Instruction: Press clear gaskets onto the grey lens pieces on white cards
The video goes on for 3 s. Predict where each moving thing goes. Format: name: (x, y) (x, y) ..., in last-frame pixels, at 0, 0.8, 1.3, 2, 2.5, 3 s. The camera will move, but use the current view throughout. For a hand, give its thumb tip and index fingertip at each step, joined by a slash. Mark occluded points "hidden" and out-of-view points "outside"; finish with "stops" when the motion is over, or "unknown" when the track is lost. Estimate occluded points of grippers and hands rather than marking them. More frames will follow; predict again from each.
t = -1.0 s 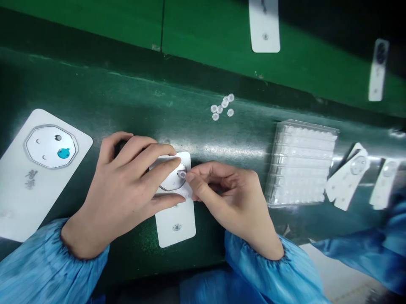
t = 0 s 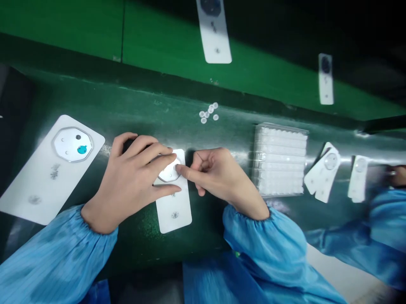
white card with grey lens piece: (173, 193) (160, 164) (128, 125) outside stops
white card with grey lens piece: (214, 27) (214, 27) (214, 27) (170, 192) (176, 207) (174, 204)
left hand: (176, 179)/(177, 161) (171, 204)/(177, 136) unknown
right hand: (173, 173)/(196, 179) (179, 173)/(189, 170) (245, 190)/(217, 182) (237, 193)/(216, 186) (192, 181)/(179, 177) (179, 178)/(173, 178)

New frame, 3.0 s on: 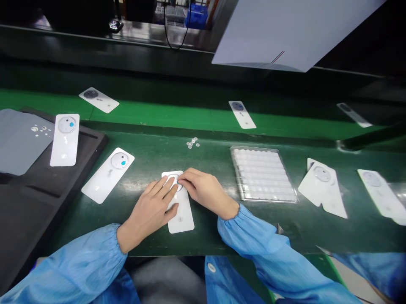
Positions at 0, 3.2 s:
white card with grey lens piece: (179, 203) (168, 188)
left hand: (176, 204)/(178, 187) (184, 182)/(171, 167)
right hand: (180, 181)/(177, 183) (285, 258)/(283, 256)

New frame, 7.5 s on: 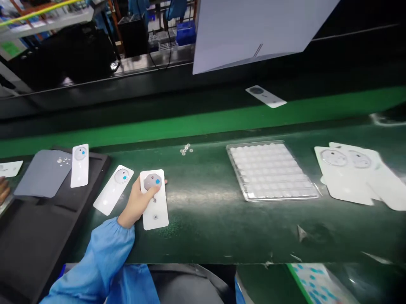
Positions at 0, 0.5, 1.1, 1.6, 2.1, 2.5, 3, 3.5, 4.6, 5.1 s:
white card with grey lens piece: (154, 200) (162, 204) (172, 212) (175, 216) (174, 216) (175, 215) (173, 213) (172, 209) (174, 210) (181, 212)
small blue protective film: (157, 182) hidden hidden (166, 192) (167, 193) hidden hidden hidden hidden hidden
left hand: (164, 184)/(158, 176) (165, 185)/(165, 171) (169, 190)/(173, 176) (171, 195)/(172, 173) (170, 196)/(171, 173) (167, 192)/(171, 173) (169, 190)/(169, 172) (169, 194)/(168, 171) (172, 195)/(175, 178) (178, 203)/(180, 195)

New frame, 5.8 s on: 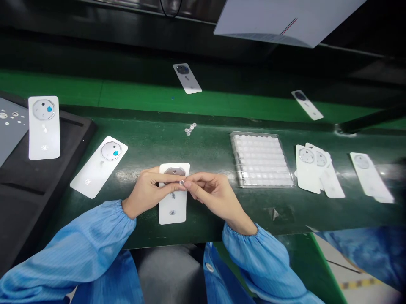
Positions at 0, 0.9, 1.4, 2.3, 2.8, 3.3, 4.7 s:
white card with grey lens piece: (173, 194) (173, 195) (169, 193) (96, 81) outside stops
white card with grey lens piece: (187, 78) (187, 78) (187, 78) (187, 78) (142, 47) (164, 185) (163, 187)
small blue protective film: hidden hidden hidden hidden (135, 38) (161, 165) (168, 171)
left hand: (184, 186)/(186, 179) (185, 186)/(183, 162) (180, 177)/(156, 141) (144, 27)/(135, 26) (140, 36)/(139, 42) (170, 171)/(169, 164) (168, 174)/(170, 170)
right hand: (183, 184)/(181, 186) (180, 177)/(182, 184) (175, 178)/(184, 179) (193, 173)/(189, 180) unknown

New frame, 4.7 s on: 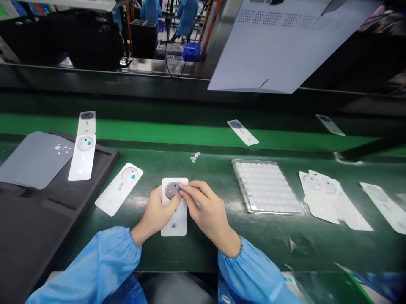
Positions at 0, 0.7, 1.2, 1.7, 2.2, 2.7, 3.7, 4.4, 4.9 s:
small clear gasket: hidden hidden hidden hidden hidden hidden (189, 196) (185, 189) (184, 189)
right hand: (186, 192)/(178, 188) (229, 195)/(227, 198) (375, 292)/(362, 284) (216, 158)/(219, 148) (196, 172)/(198, 173) (193, 192)/(185, 194) (190, 196)/(190, 202) (187, 190)/(186, 195) (185, 190)/(185, 195)

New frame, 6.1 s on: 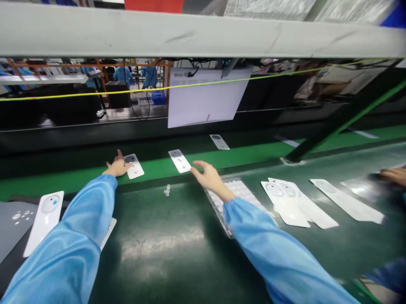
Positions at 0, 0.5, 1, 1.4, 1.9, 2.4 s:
white card with grey lens piece: (133, 165) (123, 163) (160, 205) (152, 246) (149, 252) (151, 254)
left hand: (133, 162)/(123, 150) (134, 157)/(126, 147) (163, 196)/(154, 167) (154, 223)/(147, 211) (159, 232)/(155, 221) (159, 238)/(157, 219)
right hand: (189, 168)/(189, 164) (163, 209)/(159, 208) (167, 212)/(162, 201) (151, 241)/(159, 257) (165, 230)/(155, 227) (163, 230)/(157, 231)

